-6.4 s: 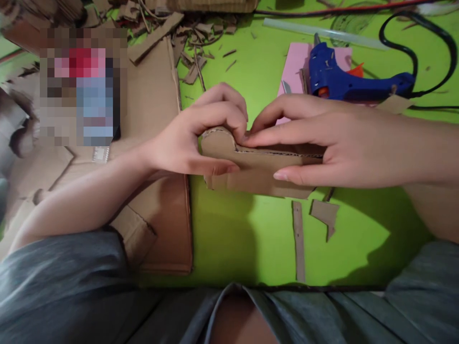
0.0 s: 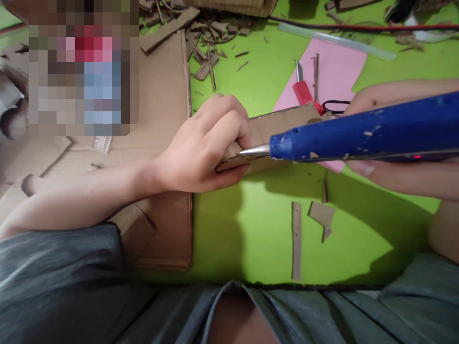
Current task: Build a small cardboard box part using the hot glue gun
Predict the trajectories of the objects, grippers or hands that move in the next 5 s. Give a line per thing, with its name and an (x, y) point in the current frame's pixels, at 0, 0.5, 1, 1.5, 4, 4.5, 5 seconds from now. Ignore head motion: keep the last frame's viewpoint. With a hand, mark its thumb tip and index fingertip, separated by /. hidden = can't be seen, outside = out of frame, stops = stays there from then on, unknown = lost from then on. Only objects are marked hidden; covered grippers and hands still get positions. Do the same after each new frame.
small cardboard box part: (264, 134) (265, 131) (266, 129) (267, 130) (266, 134) (258, 127) (262, 113)
blue hot glue gun: (377, 132) (367, 138) (371, 142) (375, 139) hidden hidden (401, 33)
left hand: (246, 164)/(244, 146) (254, 166)/(246, 150) (251, 164)/(247, 148) (251, 164)/(244, 149) (244, 162)/(240, 143) (236, 162)/(235, 138) (232, 158)/(235, 137)
right hand: (349, 166)/(336, 138) (323, 154)/(319, 152) (317, 163)/(340, 149) (322, 164)/(329, 153) unknown

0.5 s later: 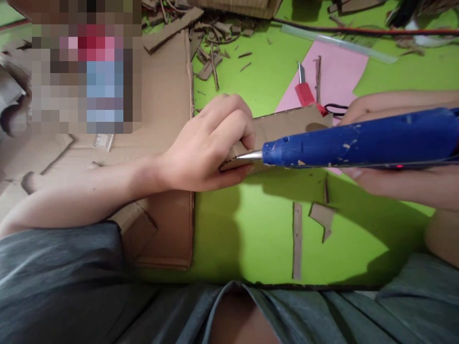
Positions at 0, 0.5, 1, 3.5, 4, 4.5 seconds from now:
small cardboard box part: (268, 132) (269, 130) (270, 131) (269, 135) (261, 127) (266, 114)
blue hot glue gun: (369, 140) (373, 144) (377, 141) hidden hidden (402, 37)
left hand: (257, 166)/(248, 150) (254, 165)/(249, 148) (253, 164)/(247, 149) (247, 162)/(243, 143) (239, 162)/(238, 138) (234, 158)/(238, 137)
right hand: (326, 155)/(322, 153) (319, 164)/(342, 151) (324, 165)/(331, 154) unknown

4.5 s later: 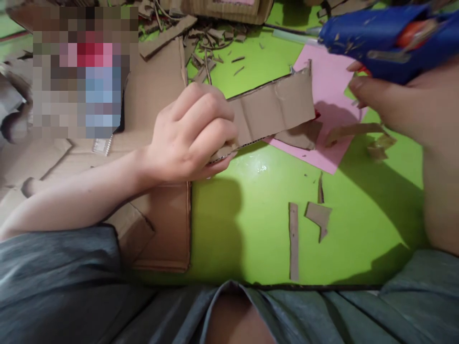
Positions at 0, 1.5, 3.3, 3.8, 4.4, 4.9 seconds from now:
small cardboard box part: (257, 117) (252, 112) (248, 118) (247, 114) (243, 116) (244, 112)
blue hot glue gun: (387, 40) (325, 82) hidden hidden (354, 74) (343, 77)
left hand: (229, 160)/(231, 139) (216, 103)/(217, 88) (226, 151)/(222, 133) (233, 152)/(216, 131) (219, 110)/(204, 98) (226, 113)/(206, 102)
right hand: (336, 86)/(343, 62) (317, 91)/(310, 83) unknown

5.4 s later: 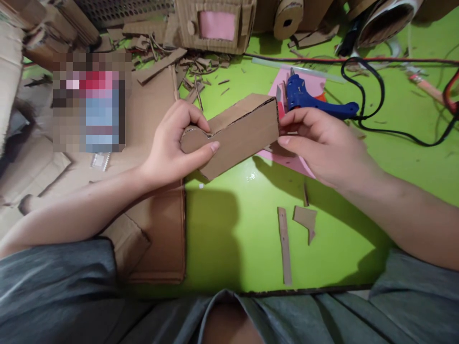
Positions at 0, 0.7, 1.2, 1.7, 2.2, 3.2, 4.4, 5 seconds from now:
blue hot glue gun: (310, 98) (310, 98) (310, 98) (310, 98) (310, 98) (310, 98) (372, 137) (364, 142)
left hand: (217, 148)/(205, 133) (211, 138)/(206, 132) (211, 140)/(208, 136) (214, 147)/(213, 143) (216, 158)/(212, 148) (215, 164)/(218, 153) (218, 159)/(217, 154) (220, 162)/(214, 152)
right hand: (269, 143)/(272, 127) (273, 148)/(273, 128) (271, 150)/(270, 123) (270, 137)/(278, 132) (271, 146)/(280, 146) (303, 127)/(289, 121) (329, 161)/(328, 151) (317, 163)/(305, 141)

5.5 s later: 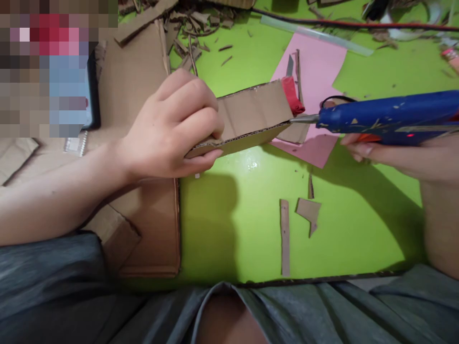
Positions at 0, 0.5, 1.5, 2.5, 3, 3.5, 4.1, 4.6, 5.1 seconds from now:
blue hot glue gun: (402, 117) (387, 118) (345, 114) hidden (337, 115) (326, 114) (324, 116) (335, 121) (332, 119)
left hand: (220, 154)/(213, 135) (220, 150)/(214, 135) (218, 151)/(213, 136) (215, 149)/(214, 138) (222, 160)/(212, 136) (222, 156)/(212, 134) (221, 152)/(214, 137) (237, 169)/(235, 139) (220, 158)/(214, 137)
right hand: (343, 144)/(335, 136) (349, 142)/(334, 121) (308, 148)/(307, 147) unknown

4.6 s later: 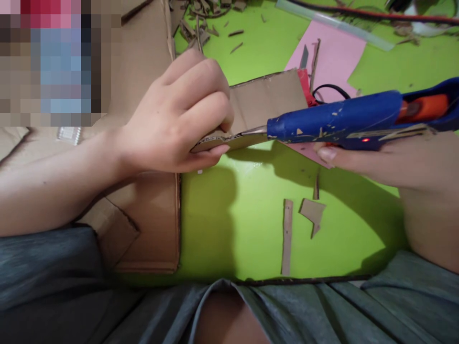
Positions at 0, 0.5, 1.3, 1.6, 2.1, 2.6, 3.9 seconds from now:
blue hot glue gun: (360, 118) (357, 116) (352, 113) (348, 112) (343, 115) (356, 110) (348, 116)
left hand: (245, 166)/(244, 134) (226, 153)/(222, 131) (225, 153)/(221, 129) (225, 149)/(220, 129) (228, 152)/(221, 127) stops

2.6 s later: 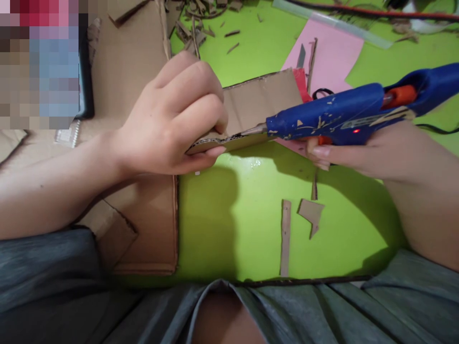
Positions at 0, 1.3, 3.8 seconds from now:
blue hot glue gun: (351, 111) (344, 116) (404, 56)
right hand: (292, 156)/(309, 151) (290, 155)/(306, 152) (344, 94)/(355, 85)

